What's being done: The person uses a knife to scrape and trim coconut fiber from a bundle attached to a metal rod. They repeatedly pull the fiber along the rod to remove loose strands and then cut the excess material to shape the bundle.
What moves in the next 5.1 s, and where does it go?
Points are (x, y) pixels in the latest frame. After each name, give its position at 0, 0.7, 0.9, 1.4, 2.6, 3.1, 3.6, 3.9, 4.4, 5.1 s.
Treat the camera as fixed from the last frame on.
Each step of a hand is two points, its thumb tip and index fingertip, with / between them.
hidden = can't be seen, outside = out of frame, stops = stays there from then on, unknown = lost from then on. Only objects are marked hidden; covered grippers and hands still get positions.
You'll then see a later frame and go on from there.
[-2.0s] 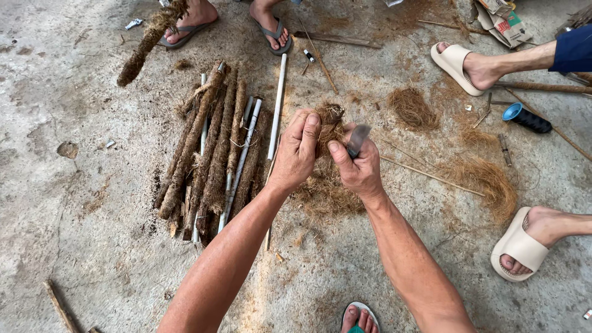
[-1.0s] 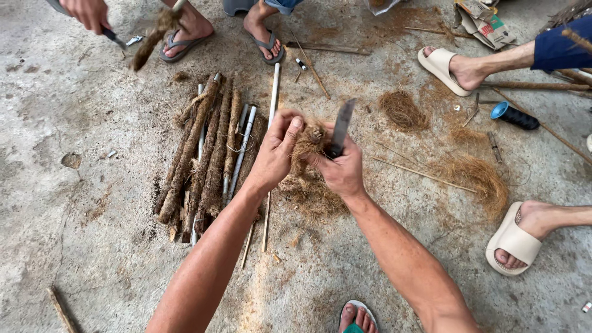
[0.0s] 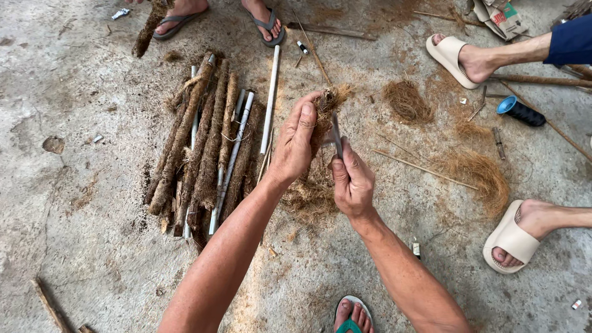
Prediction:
black-handled knife: (337, 139) (343, 89) (352, 98) (312, 171) (350, 190) (370, 174) (390, 166) (346, 176) (334, 157) (343, 160)
coconut-fiber-wrapped rod: (319, 134) (333, 95) (337, 92) (244, 79) (287, 172) (284, 179) (299, 178) (316, 178) (326, 180) (331, 177)
pile of matted coconut fiber scraps: (310, 196) (310, 196) (310, 196) (313, 191) (371, 189) stops
left hand: (308, 108)/(321, 96) (324, 80)/(333, 67) (327, 76)/(339, 62) (182, 45)/(186, 17) (261, 108)/(258, 97) (258, 137)/(259, 122) (281, 142)/(276, 123) (305, 147)/(303, 128) (319, 151)/(333, 161) (326, 149)/(339, 151)
right hand: (336, 164)/(341, 142) (336, 123)/(344, 114) (336, 122)/(348, 116) (294, 196)/(305, 175) (333, 193)/(348, 174) (372, 198)/(370, 181) (387, 190)/(392, 173) (344, 211)/(348, 186) (335, 190)/(341, 169) (342, 193)/(348, 173)

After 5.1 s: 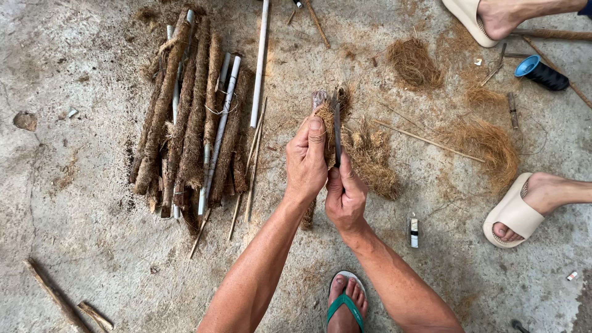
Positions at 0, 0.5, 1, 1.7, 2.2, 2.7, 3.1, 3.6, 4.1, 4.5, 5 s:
black-handled knife: (338, 134) (339, 125) (341, 127) (349, 126) (352, 136) (345, 155) (342, 156) (345, 160) (406, 89) (418, 100) (414, 90)
coconut-fiber-wrapped rod: (323, 153) (325, 151) (327, 154) (331, 149) (335, 154) (333, 151) (333, 147) (335, 149) (348, 143) (343, 142) (339, 143)
left hand: (318, 123)/(333, 123) (318, 124)/(334, 130) (320, 120)/(333, 130) (329, 123)/(337, 140) (328, 127)/(339, 139) (326, 125)/(336, 136) (324, 127)/(335, 139) (327, 125)/(334, 140) (335, 126)/(346, 142) (354, 134)/(333, 118) (336, 125)/(336, 125)
right hand: (334, 170)/(342, 148) (338, 165)/(346, 143) (339, 162)/(347, 140) (348, 166)/(355, 143) (348, 176)/(356, 155) (337, 184)/(344, 162) (338, 183)/(346, 162) (341, 187)/(348, 164) (357, 134)/(370, 113) (364, 128)/(369, 138) (360, 123)/(357, 128)

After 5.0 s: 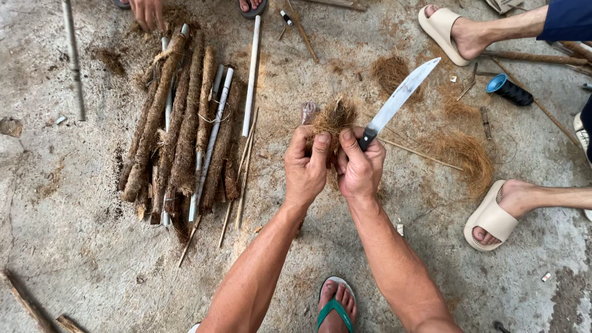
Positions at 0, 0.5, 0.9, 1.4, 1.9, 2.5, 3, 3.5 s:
black-handled knife: (396, 104) (375, 101) (382, 98) (365, 114) (364, 122) (373, 114) (340, 163) (330, 174)
coconut-fiber-wrapped rod: (328, 153) (320, 164) (317, 175) (315, 186) (313, 197) (314, 187) (310, 185) (308, 186)
left hand: (325, 135)/(326, 136) (315, 128)/(316, 130) (334, 139)/(323, 126) (315, 140)/(318, 153) (303, 144)/(314, 157) (314, 157)/(316, 164) (304, 150)/(309, 152) (303, 152)/(296, 145)
right hand: (348, 134)/(345, 139) (339, 140)/(341, 138) (343, 135)/(341, 141) (332, 146)/(331, 145) (334, 153)/(337, 157) (337, 146)/(338, 147) (345, 192)/(353, 168) (334, 203)/(338, 185)

